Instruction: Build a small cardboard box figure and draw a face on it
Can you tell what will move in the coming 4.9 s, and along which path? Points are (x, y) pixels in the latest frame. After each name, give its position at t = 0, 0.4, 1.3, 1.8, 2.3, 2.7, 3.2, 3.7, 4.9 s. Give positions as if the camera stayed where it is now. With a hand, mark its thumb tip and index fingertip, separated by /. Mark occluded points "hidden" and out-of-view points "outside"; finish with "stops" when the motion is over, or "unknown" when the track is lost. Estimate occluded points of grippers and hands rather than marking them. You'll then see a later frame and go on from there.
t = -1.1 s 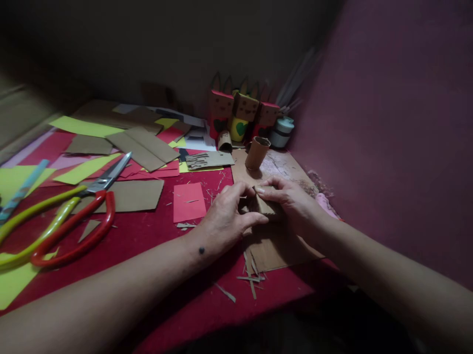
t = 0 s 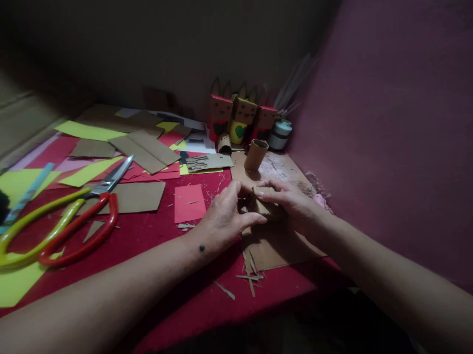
left hand: (264, 217)/(253, 198) (263, 217)/(252, 200) (258, 215)/(258, 187) (256, 215)/(255, 194) (269, 221)/(272, 188) (273, 219)/(273, 191) (273, 219)/(277, 193) (277, 215)/(278, 193) (278, 213)/(276, 192)
right hand: (254, 193)/(257, 190) (254, 201)/(255, 187) (278, 187)/(267, 177) (273, 197)/(265, 179) (278, 190)/(269, 175) (274, 201)/(270, 174) (271, 193)/(264, 173) (272, 191)/(264, 173) (267, 189)/(256, 181)

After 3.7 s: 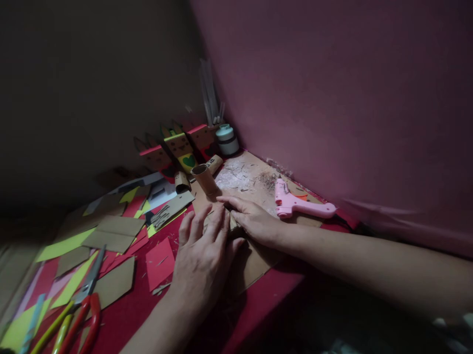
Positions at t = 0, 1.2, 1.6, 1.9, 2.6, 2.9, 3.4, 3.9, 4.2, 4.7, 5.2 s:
small brown cardboard box: (230, 223) (231, 226) (230, 227) (230, 227) (209, 232) (211, 232) (214, 232) (214, 234) (215, 234) (217, 233) (225, 223)
left hand: (237, 234)/(229, 212) (236, 231)/(227, 211) (233, 234)/(222, 209) (233, 235)/(223, 210) (214, 244)/(198, 210) (215, 247)/(190, 204) (213, 250)/(204, 216) (212, 250)/(201, 218) (210, 248)/(201, 218) (212, 250)/(203, 218) (182, 231)/(181, 212)
right hand: (226, 211)/(210, 199) (224, 209)/(208, 209) (224, 209)/(211, 209) (224, 211)/(209, 212) (211, 261)/(212, 203) (220, 250)/(209, 204) (223, 254)/(206, 204) (226, 253)/(206, 205) (222, 255)/(206, 202) (225, 256)/(210, 203) (231, 211)/(221, 198)

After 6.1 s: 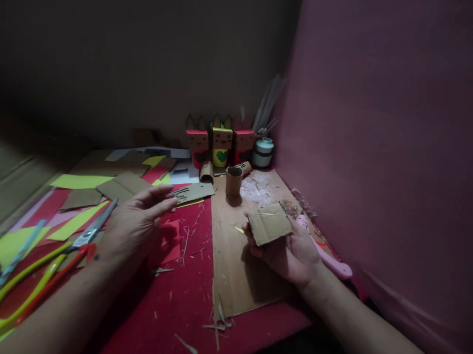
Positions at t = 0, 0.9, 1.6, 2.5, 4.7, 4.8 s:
small brown cardboard box: (269, 225) (240, 239) (227, 237) (227, 237) (193, 207) (197, 211)
left hand: (183, 201)/(172, 187) (174, 194)/(167, 187) (215, 233)/(207, 212) (222, 267)/(220, 242) (195, 228)/(188, 187) (197, 234)/(191, 192)
right hand: (269, 209)/(251, 211) (242, 259)/(246, 215) (223, 233)/(215, 234) (232, 252)/(229, 264) outside (204, 320)/(227, 342)

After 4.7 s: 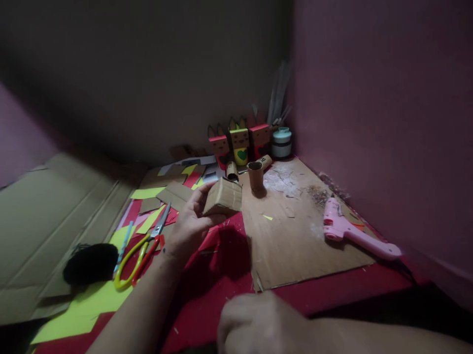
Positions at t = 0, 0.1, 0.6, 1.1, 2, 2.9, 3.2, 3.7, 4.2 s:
small brown cardboard box: (223, 199) (227, 201) (245, 207) (246, 217) (248, 220) (245, 220) (244, 215) stops
left hand: (227, 215)/(217, 184) (230, 219)/(220, 187) (237, 225)/(233, 189) (244, 217)/(239, 198) (249, 226)/(245, 206) (244, 220)/(249, 204) (242, 220)/(246, 208) (240, 217)/(240, 209) (242, 217)/(241, 216)
right hand: outside (243, 276)/(263, 295) (243, 229)/(241, 195) (247, 227)/(243, 196) (245, 223)/(249, 200) (250, 220)/(247, 209) (252, 217)/(250, 207) (252, 214)/(253, 205) (251, 216)/(253, 209)

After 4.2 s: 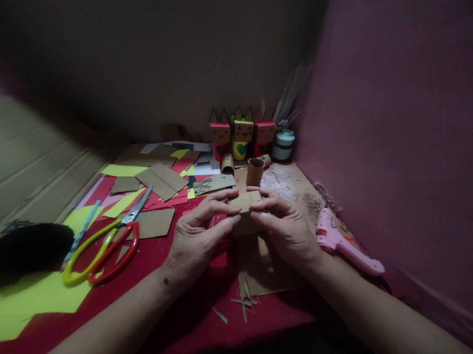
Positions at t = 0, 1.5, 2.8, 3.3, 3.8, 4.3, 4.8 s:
left hand: (241, 216)/(241, 213) (240, 218)/(242, 208) (244, 235)/(255, 217) (248, 229)/(247, 195) (252, 236)/(240, 186) (248, 234)/(241, 197) (249, 232)/(239, 192)
right hand: (252, 216)/(256, 209) (262, 216)/(255, 199) (256, 245)/(242, 194) (248, 236)/(252, 191) (256, 238)/(259, 187) (263, 235)/(256, 187) (270, 215)/(255, 194)

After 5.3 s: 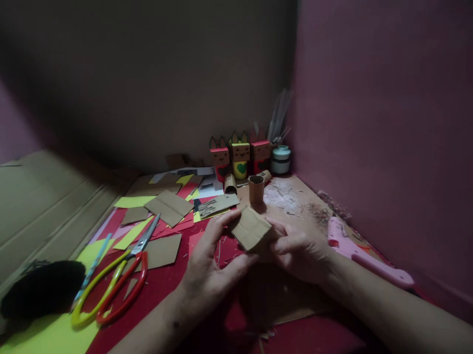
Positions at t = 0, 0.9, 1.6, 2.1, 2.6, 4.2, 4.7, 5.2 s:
small brown cardboard box: (253, 233) (255, 241) (264, 232) (258, 236) (259, 237) (260, 231) stops
scissors with red and yellow handles: (124, 263) (124, 263) (124, 263) (124, 263) (124, 263) (124, 263) (156, 276) (183, 287)
left hand: (252, 249)/(241, 212) (241, 259)/(249, 219) (256, 256)/(247, 208) (257, 250)/(252, 220) (253, 249)/(248, 214) (162, 238)/(160, 225) unknown
right hand: (272, 252)/(247, 217) (288, 238)/(254, 209) (275, 242)/(265, 210) (273, 233)/(259, 213) (269, 218)/(251, 222) (271, 229)/(259, 218) (273, 254)/(258, 211) (270, 253)/(266, 213)

